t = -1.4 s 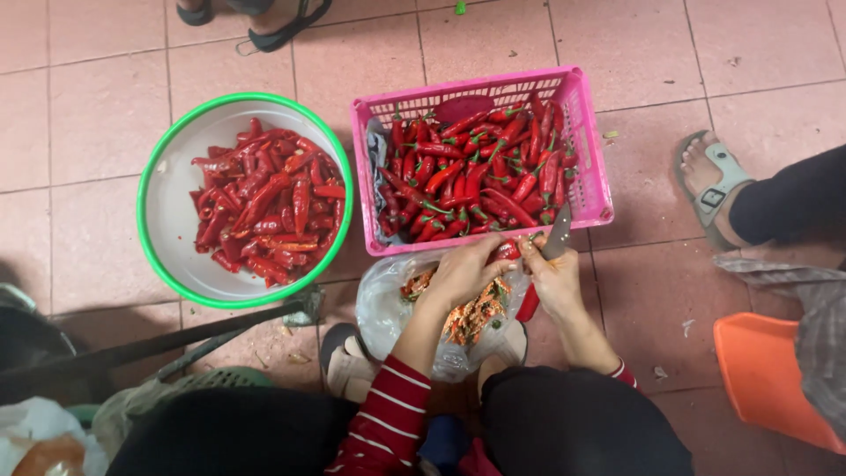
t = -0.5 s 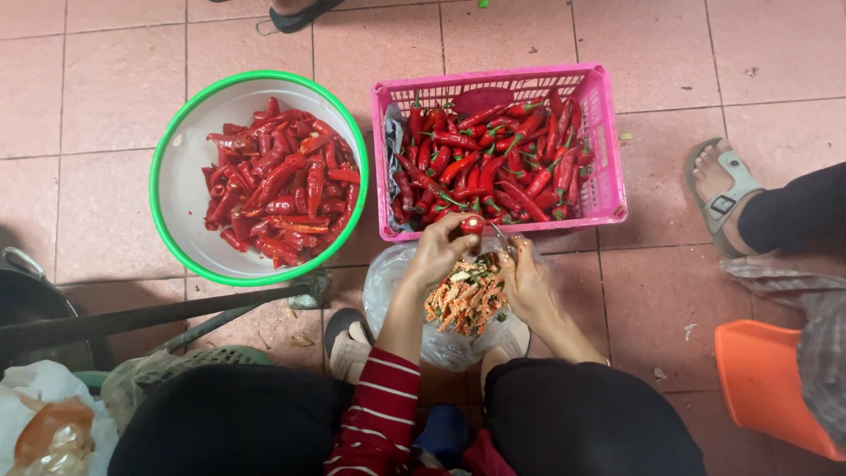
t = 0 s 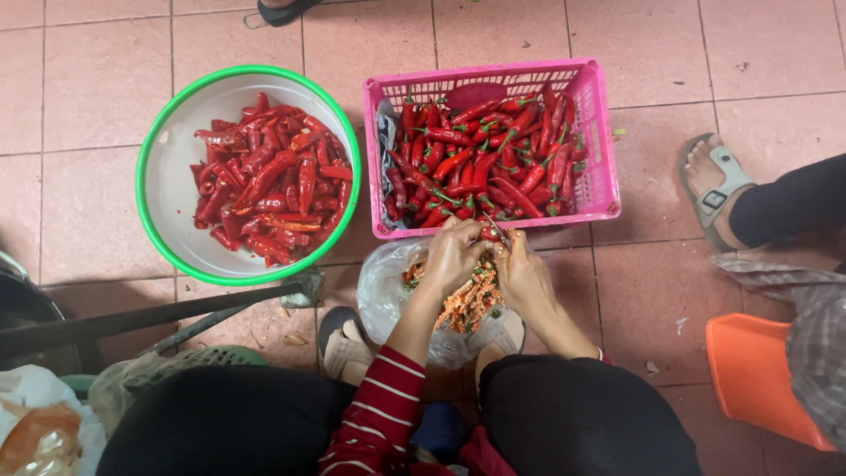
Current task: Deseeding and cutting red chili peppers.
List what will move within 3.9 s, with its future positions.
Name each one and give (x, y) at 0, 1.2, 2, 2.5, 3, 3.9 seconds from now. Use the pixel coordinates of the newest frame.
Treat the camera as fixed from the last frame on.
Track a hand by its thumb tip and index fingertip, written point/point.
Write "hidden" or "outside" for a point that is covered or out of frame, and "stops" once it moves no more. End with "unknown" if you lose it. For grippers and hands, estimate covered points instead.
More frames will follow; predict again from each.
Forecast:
red-handled knife: (501, 237) (549, 257) (515, 257) (536, 264) (514, 257) (526, 280)
red chili pepper: (486, 234) (517, 238) (495, 241) (499, 249) (491, 230) (439, 211)
left hand: (488, 244)/(491, 232) (524, 247)/(515, 244) (497, 245)/(492, 226) (490, 246)/(492, 225) (485, 244)/(485, 210) (443, 226)/(421, 198)
right hand: (499, 247)/(510, 230) (532, 244)/(531, 232) (515, 250)/(516, 236) (521, 250)/(515, 246) (523, 245)/(525, 228) (525, 250)/(514, 258)

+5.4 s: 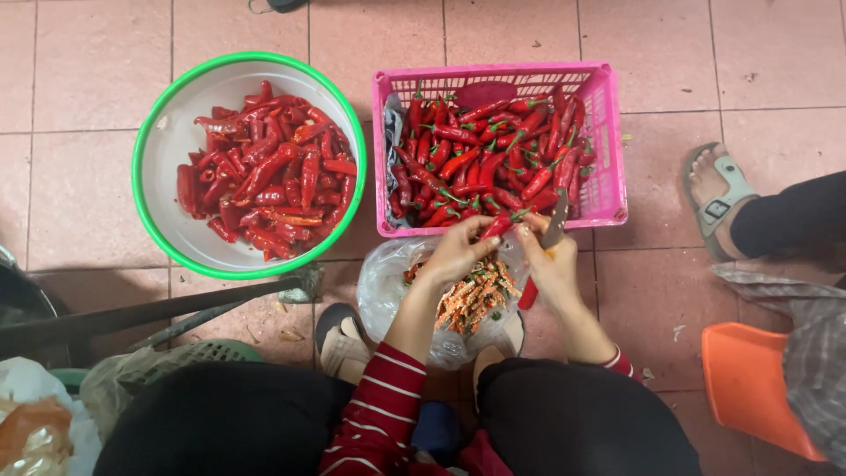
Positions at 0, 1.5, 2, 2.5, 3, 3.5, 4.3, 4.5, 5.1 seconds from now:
red-handled knife: (546, 246) (516, 237) (509, 267) (549, 253) (543, 257) (530, 255) (507, 248) (507, 246) (555, 276)
red chili pepper: (496, 229) (489, 225) (484, 212) (522, 223) (508, 244) (497, 237) (484, 238) (486, 233) (461, 205)
left hand: (497, 235)/(499, 222) (496, 224)/(497, 213) (486, 211)/(488, 199) (522, 240)/(513, 228) (499, 239)/(494, 226) (482, 221)/(484, 205) (473, 222)/(469, 213) (477, 221)/(472, 211) (436, 204)/(431, 192)
right hand: (522, 230)/(523, 218) (522, 251)/(530, 236) (519, 285)/(520, 272) (528, 241)/(527, 233) (525, 241)/(523, 223) (525, 244)/(531, 223) (501, 246)/(501, 220) (505, 240)/(503, 219) (556, 238)/(553, 216)

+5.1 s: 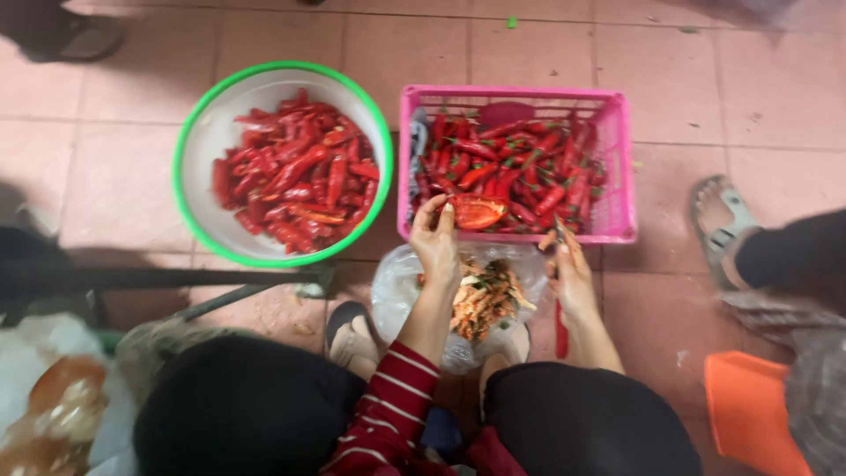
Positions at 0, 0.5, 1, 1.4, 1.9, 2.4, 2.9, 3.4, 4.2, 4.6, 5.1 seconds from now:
red-handled knife: (560, 284) (503, 282) (511, 260) (342, 180) (320, 174) (338, 163) (338, 172) (335, 166) (334, 151) (546, 132) (608, 179)
red chili pepper: (475, 212) (281, 200) hidden hidden hidden hidden hidden hidden hidden hidden hidden
left hand: (451, 207)/(447, 196) (294, 187)/(265, 193) (278, 182)/(272, 175) (341, 192)/(338, 199) (302, 204)/(306, 202) (322, 210)/(315, 208) (242, 181)/(207, 186) (258, 173)/(258, 175) (308, 189)/(252, 187) (457, 156)/(447, 129) (445, 186)/(447, 166)
right hand: (562, 247)/(561, 227) (504, 284)/(505, 264) (511, 274)/(516, 251) (376, 186)/(338, 166) (332, 176)/(327, 161) (348, 174)/(347, 160) (348, 179)/(336, 165) (349, 176)/(327, 159) (340, 172)/(325, 132) (545, 155)/(551, 149) (607, 188)/(612, 178)

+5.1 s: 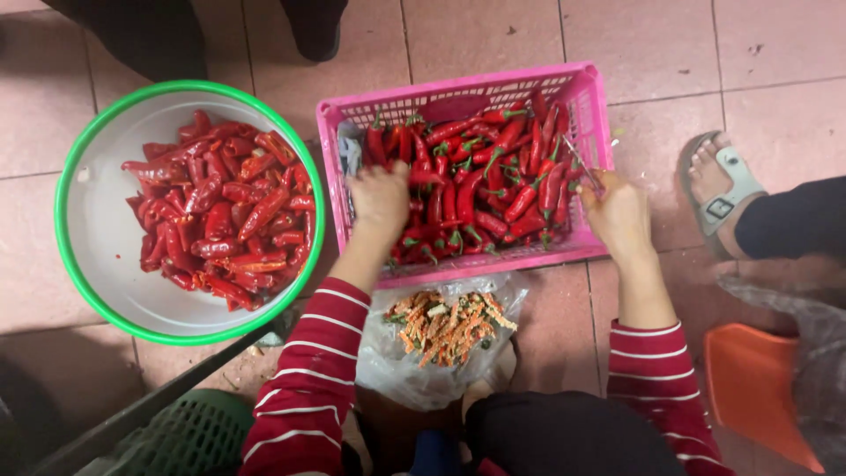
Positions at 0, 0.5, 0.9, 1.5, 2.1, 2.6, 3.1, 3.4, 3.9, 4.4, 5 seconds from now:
left hand: (398, 189)/(397, 164) (553, 192)/(576, 148) (484, 206)/(488, 199) (483, 147)/(463, 120) (523, 167)/(487, 120) (508, 173)/(501, 123) (422, 226)/(452, 206) (409, 173)/(440, 155) (442, 163)/(446, 145) (446, 147)/(453, 138) (445, 158)/(445, 151)

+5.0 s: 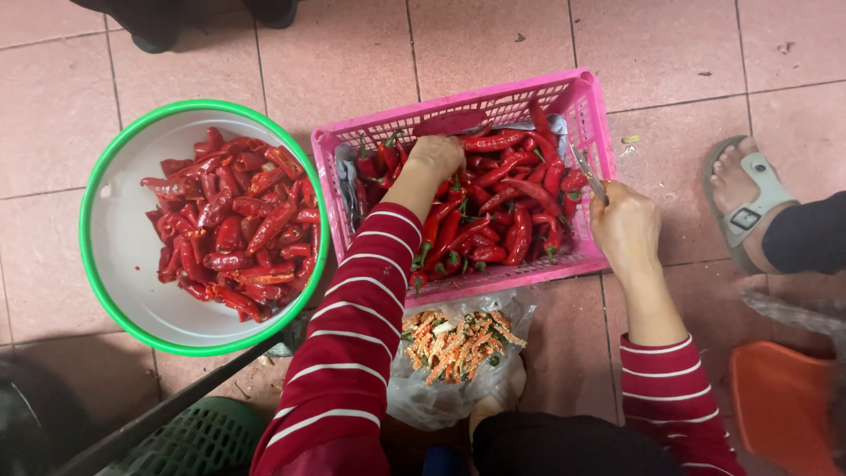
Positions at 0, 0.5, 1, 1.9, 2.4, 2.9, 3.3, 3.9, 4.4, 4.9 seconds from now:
red-handled knife: (592, 178) (590, 179) (577, 197) (499, 353) (489, 324) (492, 339) (501, 342) (510, 328) (499, 327) (507, 330)
short split red chili pepper: hidden hidden (457, 119) (476, 314) (474, 311) (473, 315) (471, 325) (345, 233) (231, 194) (231, 194)
left hand: (456, 170)/(457, 163) (451, 167)/(463, 160) (444, 124)/(454, 108) (472, 328)/(476, 321) (474, 333)/(477, 326) (454, 315)/(464, 313) (454, 321)/(467, 317) (310, 274)/(306, 239) (448, 172)/(456, 158) (464, 175)/(467, 172)
right hand: (597, 194)/(603, 191) (596, 193)/(601, 191) (579, 219)/(582, 212) (500, 364)/(496, 332) (495, 337)/(488, 317) (492, 353)/(493, 315) (498, 351)/(495, 317) (510, 336)/(504, 308) (502, 336)/(498, 308) (511, 339)/(506, 312)

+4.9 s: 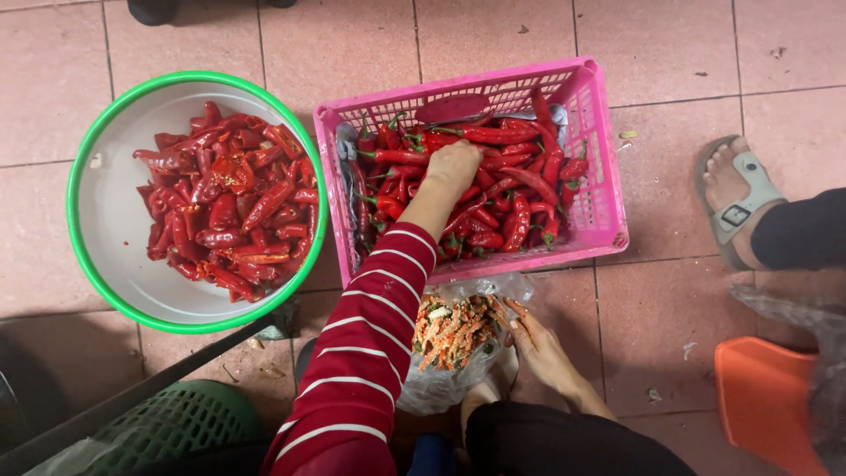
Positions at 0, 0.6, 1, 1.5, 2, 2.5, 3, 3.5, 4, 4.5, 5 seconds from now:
red-handled knife: (508, 315) (522, 314) (530, 323) (536, 318) (537, 288) (540, 309) (518, 304) (487, 288) (487, 293) (493, 303) (532, 305)
red chili pepper: hidden hidden hidden (506, 136) (485, 252) (491, 304) (455, 302) (463, 278) (461, 274) (462, 282) (506, 269)
left hand: (464, 161)/(466, 158) (481, 275)/(489, 272) (486, 181)/(489, 176) (479, 158)/(486, 146) (485, 257)/(494, 225) (494, 326)/(483, 306) (465, 331)/(462, 305) (469, 287)/(473, 266) (469, 286)/(469, 270) (466, 291)/(469, 278) (489, 323)/(498, 296)
right hand: (512, 324)/(507, 298) (521, 327)/(518, 299) (520, 329)/(521, 304) (525, 321)/(522, 302) (517, 273)/(511, 253) (518, 300)/(515, 288) (492, 299)/(487, 298) (483, 303)/(487, 283) (485, 303)/(496, 284) (500, 320)/(510, 305) (508, 290)/(505, 273)

